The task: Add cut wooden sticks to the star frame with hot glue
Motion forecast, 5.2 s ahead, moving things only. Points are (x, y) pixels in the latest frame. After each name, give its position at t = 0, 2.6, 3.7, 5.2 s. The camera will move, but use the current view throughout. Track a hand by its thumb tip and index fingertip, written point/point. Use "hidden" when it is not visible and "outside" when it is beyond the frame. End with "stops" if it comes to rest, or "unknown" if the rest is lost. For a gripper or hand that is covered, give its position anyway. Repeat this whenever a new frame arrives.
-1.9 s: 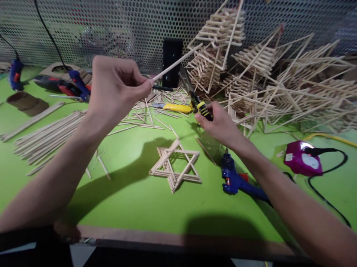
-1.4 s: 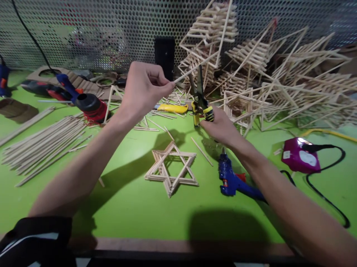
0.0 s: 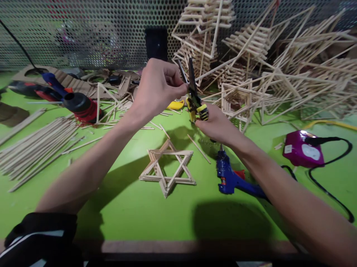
yellow and black snips: (194, 98) (258, 85) (178, 111) (182, 128)
thin wooden stick: (201, 78) hidden (178, 139) (183, 172)
right hand: (198, 123)/(190, 117) (223, 89)/(223, 88) (172, 124)/(178, 111) (184, 179)/(180, 168)

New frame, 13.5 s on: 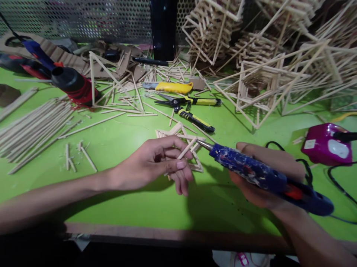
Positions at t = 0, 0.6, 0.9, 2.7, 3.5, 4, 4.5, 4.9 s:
blue hot glue gun: (265, 177) (274, 179) (271, 177) hidden (230, 149) stops
thin wooden stick: (186, 149) (187, 149) (187, 149) (188, 149) (177, 140) (173, 131) (175, 161) (175, 159)
left hand: (188, 165)/(191, 165) (188, 165)/(193, 165) (188, 167)/(195, 170) (186, 161)/(197, 168) (181, 148)/(184, 142) (166, 143)/(167, 134) (158, 170)/(161, 143) (165, 162)/(169, 153)
right hand: (228, 170)/(251, 180) (232, 165)/(265, 183) (232, 167)/(255, 180) unknown

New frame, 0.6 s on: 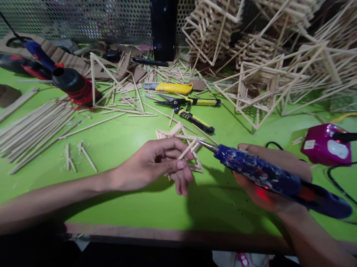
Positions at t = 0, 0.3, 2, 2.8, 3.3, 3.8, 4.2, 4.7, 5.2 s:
blue hot glue gun: (273, 179) (270, 177) hidden (230, 149) stops
thin wooden stick: (187, 149) (187, 149) (188, 149) (177, 140) (174, 132) (175, 161) (175, 159) (177, 160) (178, 160)
left hand: (188, 165)/(193, 165) (188, 167)/(195, 170) (186, 161)/(197, 168) (181, 148)/(184, 142) (166, 143)/(167, 134) (158, 170)/(161, 143) (165, 162)/(169, 153) (166, 160)/(169, 158) (167, 162)/(168, 159)
right hand: (232, 165)/(264, 183) (231, 167)/(254, 180) unknown

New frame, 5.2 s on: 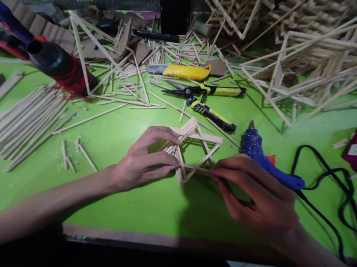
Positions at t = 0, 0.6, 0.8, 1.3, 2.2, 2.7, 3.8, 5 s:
wooden stick star frame: (189, 150) (189, 150) (189, 150) (189, 150) (189, 150) (189, 150) (189, 150) (236, 127)
thin wooden stick: (224, 133) (224, 133) (224, 133) (224, 133) (224, 133) (224, 133) (305, 174) (254, 155)
left hand: (179, 169)/(180, 166) (179, 169)/(182, 163) (178, 167)/(180, 162) (178, 165)/(180, 162) (179, 165)/(178, 162) (194, 198)/(195, 148) (190, 150)/(183, 122) (216, 154)/(218, 100)
right hand: (220, 176)/(210, 175) (221, 175)/(218, 168) (219, 173)/(215, 172) (217, 174)/(214, 174) (217, 175)/(214, 177) (248, 137)/(238, 143) (273, 163)/(270, 161) (287, 158)/(293, 160)

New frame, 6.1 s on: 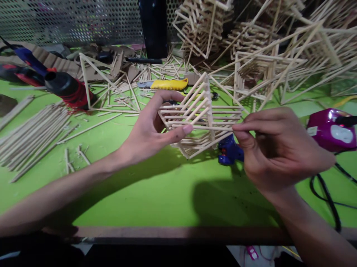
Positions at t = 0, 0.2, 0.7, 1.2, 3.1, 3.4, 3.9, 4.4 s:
yellow and black snips: (212, 97) (212, 97) (212, 97) (212, 97) (212, 97) (212, 97) (212, 97) (180, 105)
wooden stick star frame: (200, 119) (198, 118) (197, 118) (197, 119) (144, 145) stops
thin wooden stick: (215, 129) (215, 128) (214, 126) (213, 128) (195, 141) (202, 144) (212, 149) (143, 100)
left hand: (196, 128)/(184, 103) (195, 128)/(183, 102) (195, 128)/(183, 103) (203, 132)/(185, 104) (140, 107)/(133, 113) (202, 148)/(208, 136) (213, 152)/(200, 161) (135, 106)/(126, 117)
right hand: (232, 129)/(233, 128) (233, 128)/(235, 125) (235, 127)/(237, 124) (232, 130)/(233, 128) (220, 146)/(218, 148) (219, 149)/(218, 151) (220, 150)/(218, 152) (187, 115)/(193, 118)

